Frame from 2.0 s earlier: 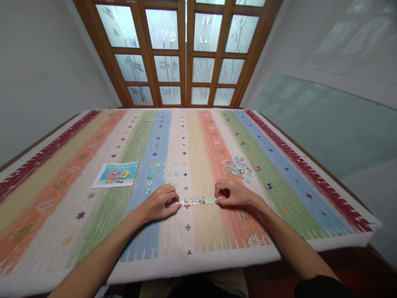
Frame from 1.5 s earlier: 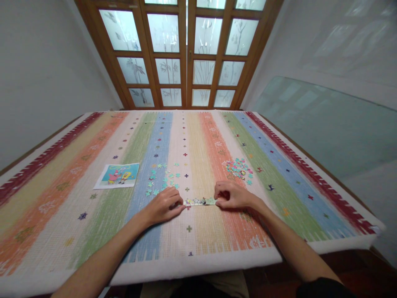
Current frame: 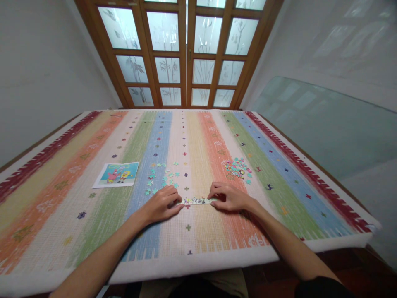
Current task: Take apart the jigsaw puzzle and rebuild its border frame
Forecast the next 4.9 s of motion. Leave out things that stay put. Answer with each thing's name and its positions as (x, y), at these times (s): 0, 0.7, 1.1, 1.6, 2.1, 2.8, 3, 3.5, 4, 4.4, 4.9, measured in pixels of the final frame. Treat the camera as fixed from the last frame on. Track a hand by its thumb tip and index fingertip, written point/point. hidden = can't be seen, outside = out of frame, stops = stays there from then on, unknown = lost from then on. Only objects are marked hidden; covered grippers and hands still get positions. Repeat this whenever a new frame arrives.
left hand: (182, 203)/(180, 207) (182, 204)/(181, 206) (180, 200)/(178, 202) (156, 175)/(157, 168) (158, 174)/(158, 166) (154, 174)/(158, 171) (151, 179)/(157, 171) (147, 177)/(150, 174) (151, 177)/(151, 178) (148, 175)/(151, 177) (153, 178)/(151, 177)
right hand: (214, 204)/(209, 203) (215, 204)/(211, 203) (215, 202)/(211, 202) (213, 198)/(212, 199) (213, 197)/(212, 199) (213, 196)/(213, 199) stops

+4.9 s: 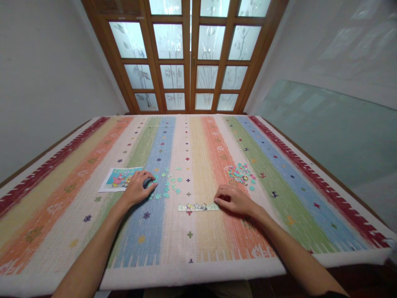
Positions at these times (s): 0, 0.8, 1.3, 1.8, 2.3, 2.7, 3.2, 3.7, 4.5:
teal puzzle piece: hidden (170, 189) (185, 207) (212, 199) (216, 202) stops
left hand: (156, 183)/(154, 182) (168, 187)/(169, 188) (183, 203)/(178, 204) (179, 197)/(174, 211) (181, 203)/(183, 205) (181, 206)/(183, 205) (182, 211)/(181, 209) (183, 211)/(181, 211) (144, 175)/(148, 173)
right hand: (215, 200)/(217, 204) (215, 195)/(214, 199) (187, 210)/(186, 204) (211, 197)/(211, 196) (216, 200)/(216, 201) (217, 200)/(216, 201) (220, 210)/(218, 202) (221, 209)/(219, 202) (218, 198)/(220, 200)

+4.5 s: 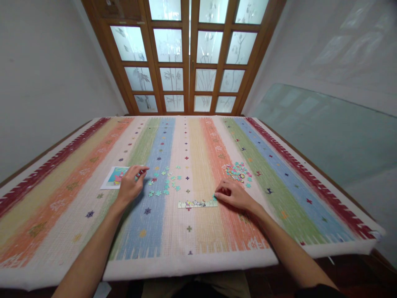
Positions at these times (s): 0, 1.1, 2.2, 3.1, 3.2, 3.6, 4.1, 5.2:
teal puzzle piece: hidden hidden hidden hidden hidden hidden (167, 187) (181, 198)
left hand: (145, 173)/(149, 171) (151, 180)/(155, 180) (152, 180)/(156, 178) (155, 181)/(155, 181) (154, 180)/(155, 182) (161, 184)/(163, 183) (164, 188)/(168, 187) (178, 198)/(179, 200)

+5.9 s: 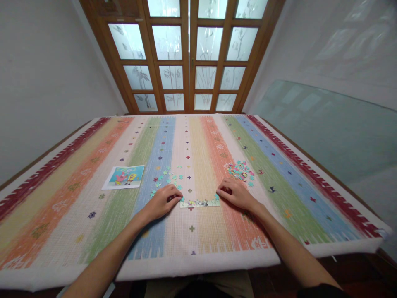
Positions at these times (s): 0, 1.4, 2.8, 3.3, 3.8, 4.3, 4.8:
left hand: (180, 197)/(182, 201) (181, 200)/(182, 202) (168, 185)/(168, 183) (167, 185)/(168, 184) (165, 184)/(166, 182) (160, 179)/(161, 176) (163, 176)/(162, 175)
right hand: (218, 191)/(220, 195) (221, 205)/(220, 199) (220, 205)/(219, 198) (219, 202)/(219, 199) (218, 199)/(219, 199) (217, 194)/(219, 197) (217, 190)/(221, 196)

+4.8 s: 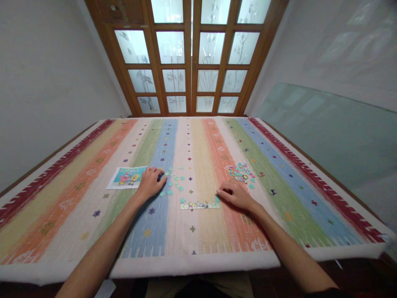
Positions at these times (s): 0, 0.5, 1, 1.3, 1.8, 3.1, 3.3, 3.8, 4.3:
left hand: (165, 177)/(164, 176) (170, 171)/(171, 169) (169, 171)/(173, 169) (168, 176)/(172, 176) (153, 175)/(160, 173) (160, 181)/(159, 183) (160, 181)/(161, 182) (161, 181)/(162, 182) (159, 178)/(162, 179)
right hand: (218, 192)/(221, 198) (215, 187)/(224, 195) (213, 185)/(221, 193) (214, 185)/(220, 194) (214, 187)/(221, 194) (215, 187)/(221, 195) stops

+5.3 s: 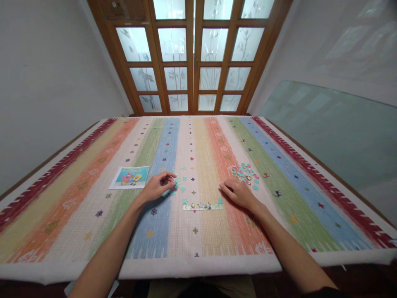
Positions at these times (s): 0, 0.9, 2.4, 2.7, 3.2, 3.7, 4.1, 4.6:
teal puzzle piece: (176, 180) (184, 196) (184, 196) (184, 196) (184, 196) hidden hidden hidden
teal puzzle piece: hidden hidden hidden hidden (182, 187) (186, 186) (197, 190) (209, 194)
left hand: (174, 183)/(175, 180) (183, 194)/(184, 195) (152, 172)/(153, 175) (158, 173)/(155, 176) (161, 177)/(162, 177) (187, 191)/(188, 186) (200, 200)/(201, 195) (208, 214)/(213, 207)
right hand: (221, 186)/(226, 195) (220, 187)/(226, 194) (220, 187)/(224, 194) (220, 187)/(224, 194) (220, 187)/(224, 194) (221, 186)/(225, 194) (220, 186)/(223, 194) (215, 191)/(212, 193)

